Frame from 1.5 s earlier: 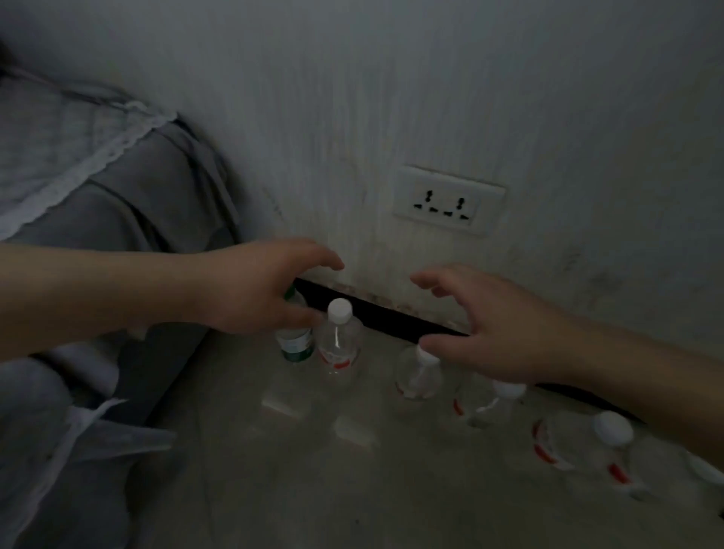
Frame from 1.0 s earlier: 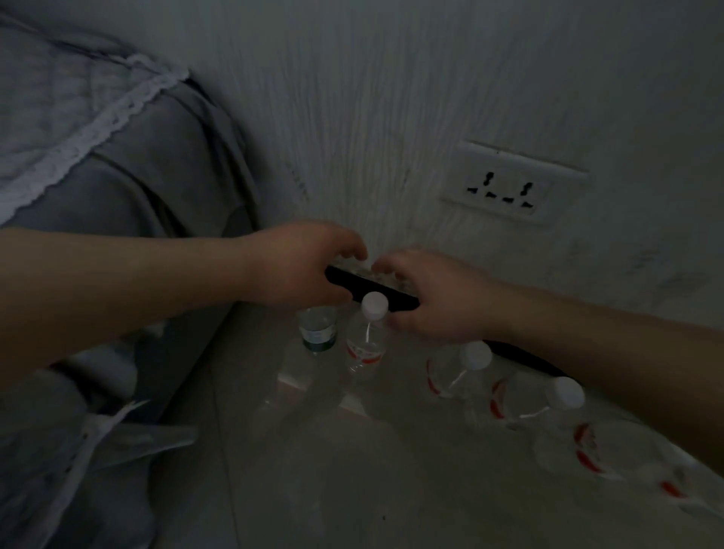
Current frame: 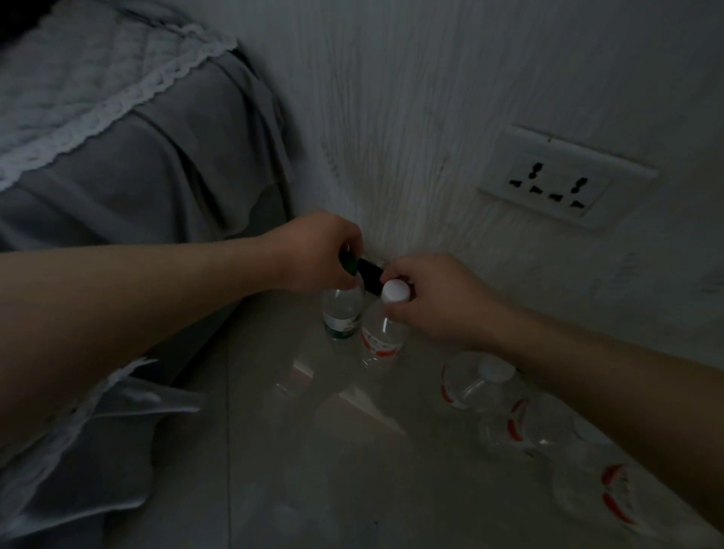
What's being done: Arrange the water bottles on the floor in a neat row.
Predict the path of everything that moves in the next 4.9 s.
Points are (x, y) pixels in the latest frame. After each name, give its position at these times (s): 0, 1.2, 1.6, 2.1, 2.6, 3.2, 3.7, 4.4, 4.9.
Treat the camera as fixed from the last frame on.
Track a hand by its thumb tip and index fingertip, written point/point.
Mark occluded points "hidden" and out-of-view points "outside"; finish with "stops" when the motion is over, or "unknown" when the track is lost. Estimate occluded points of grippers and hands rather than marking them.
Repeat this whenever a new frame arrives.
green-capped water bottle: (343, 303) (356, 267) (354, 266) (354, 266) (355, 268) (354, 268) (362, 262) stops
white-capped water bottle with red label: (385, 327) (389, 284) (388, 283) (387, 282) (388, 282) (386, 282) (408, 269) stops
left hand: (356, 283)/(356, 259) (356, 228)/(379, 225) (354, 227)/(379, 226) (356, 238)/(378, 226) (358, 241)/(380, 224) (361, 244)/(381, 219) (367, 243)/(385, 207) (523, 365)/(531, 298) (525, 402)/(523, 359)
right hand: (385, 304)/(381, 290) (395, 249)/(391, 233) (393, 247)/(389, 234) (394, 244)/(389, 236) (397, 249)/(391, 237) (397, 252)/(393, 234) (395, 256)/(403, 214) (531, 353)/(537, 289) (574, 429)/(567, 383)

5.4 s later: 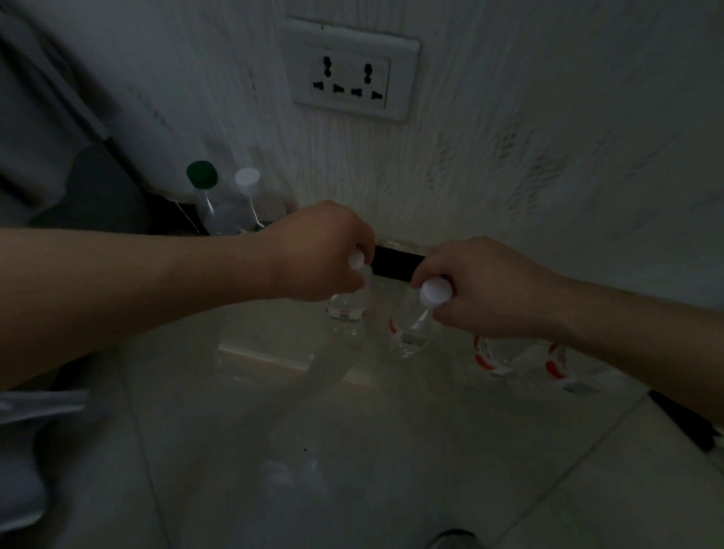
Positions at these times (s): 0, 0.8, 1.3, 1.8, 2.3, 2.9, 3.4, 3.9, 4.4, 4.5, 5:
white-capped water bottle with red label: (350, 300) (318, 297) (314, 298) (316, 301) (303, 291) (300, 293) (301, 295) (306, 289) (300, 255) (300, 251) (300, 238)
white-capped water bottle with red label: (417, 317) (381, 291) (376, 293) (377, 294) (377, 291) (365, 284) (364, 284) (363, 280) (349, 254) (348, 249) (343, 241)
left hand: (364, 275)/(368, 258) (306, 273)/(332, 272) (297, 283)/(335, 260) (346, 259)/(307, 249) (316, 261)/(301, 251) (291, 266)/(318, 258) (333, 262)/(301, 239) (309, 253)/(303, 244) (296, 220)/(315, 204) (297, 212)/(317, 196) (297, 208)/(316, 187)
right hand: (432, 303)/(408, 282) (370, 271)/(387, 256) (366, 278)/(383, 262) (375, 294)/(363, 257) (379, 277)/(367, 255) (365, 265)/(356, 246) (362, 266)/(354, 249) (360, 258)/(354, 241) (348, 222)/(344, 214) (346, 216)/(344, 208) (342, 202)/(345, 202)

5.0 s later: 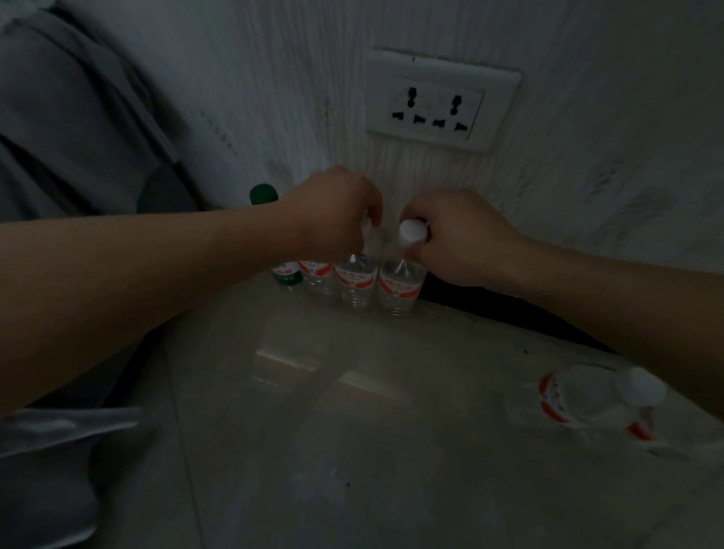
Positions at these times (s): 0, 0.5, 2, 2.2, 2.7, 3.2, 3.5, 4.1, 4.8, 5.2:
white-capped water bottle with red label: (359, 267) (358, 265) (378, 255) stops
white-capped water bottle with red label: (403, 272) (400, 273) (417, 253) stops
white-capped water bottle with red label: (592, 396) (592, 396) (592, 396) (592, 396) (592, 396) (592, 396) (591, 399) (526, 359) (436, 339) (433, 340)
white-capped water bottle with red label: (679, 430) (679, 430) (679, 430) (679, 430) (679, 430) (679, 430) (676, 420) (603, 376) (519, 346) (516, 345)
left hand: (358, 236)/(376, 214) (360, 232)/(377, 215) (396, 264)/(406, 189) (436, 285)/(448, 205) (584, 358)/(610, 283) (631, 412)/(686, 384) (629, 407)/(665, 390) (570, 361)/(587, 332) (465, 333)/(463, 302) (462, 334)/(464, 304)
right hand: (407, 232)/(407, 231) (405, 233)/(409, 237) (436, 267)/(442, 207) (489, 292)/(491, 220) (656, 356)/(648, 289) outside outside/(721, 399) (650, 363)/(640, 342) (528, 323)/(544, 314) (523, 321)/(541, 315)

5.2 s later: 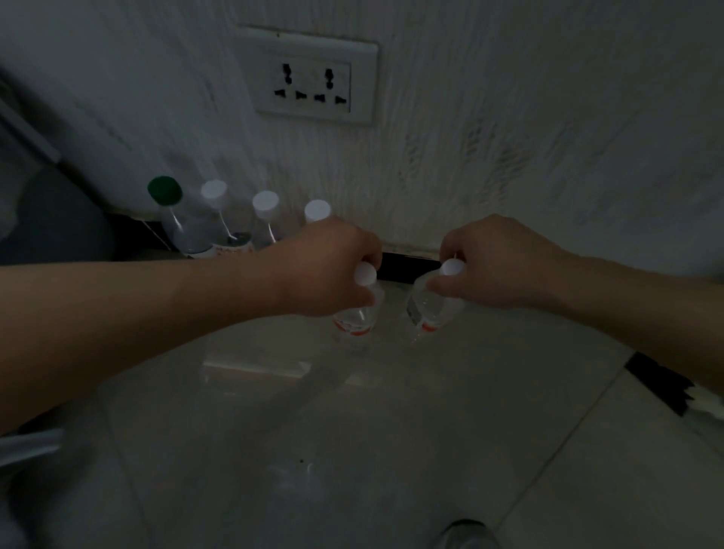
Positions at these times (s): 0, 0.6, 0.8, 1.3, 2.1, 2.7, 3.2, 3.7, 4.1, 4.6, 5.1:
white-capped water bottle with red label: (358, 307) (356, 306) (357, 306) (368, 290) (372, 265) stops
white-capped water bottle with red label: (433, 300) (436, 299) (437, 299) (434, 293) (417, 267) (414, 260) stops
left hand: (375, 294)/(375, 267) (362, 293)/(383, 263) (362, 290)/(383, 267) (377, 269)/(387, 246) (384, 240)/(389, 216) (380, 235)/(383, 217) (378, 237)/(385, 212) (380, 238)/(387, 212) (379, 238)/(389, 212) (382, 241)/(392, 207) (375, 237)/(388, 213)
right hand: (427, 274)/(445, 267) (451, 301)/(430, 261) (461, 294)/(434, 269) (445, 275)/(431, 256) (426, 247)/(416, 226) (421, 235)/(411, 220) stops

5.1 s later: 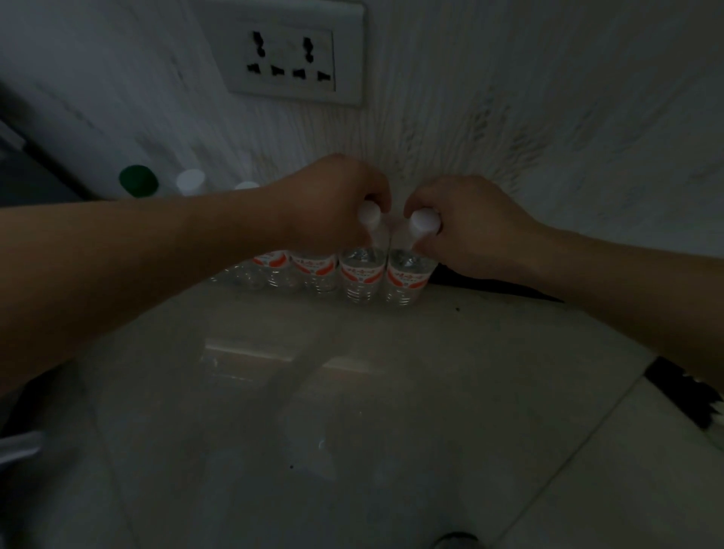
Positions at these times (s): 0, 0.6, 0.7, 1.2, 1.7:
left hand: (369, 234)/(384, 208) (366, 234)/(383, 203) (368, 233)/(383, 200) (364, 232)/(374, 192) (358, 221)/(356, 157)
right hand: (418, 227)/(409, 213) (421, 236)/(409, 212) (422, 239)/(410, 212) (419, 252)/(415, 219) (395, 237)/(395, 188)

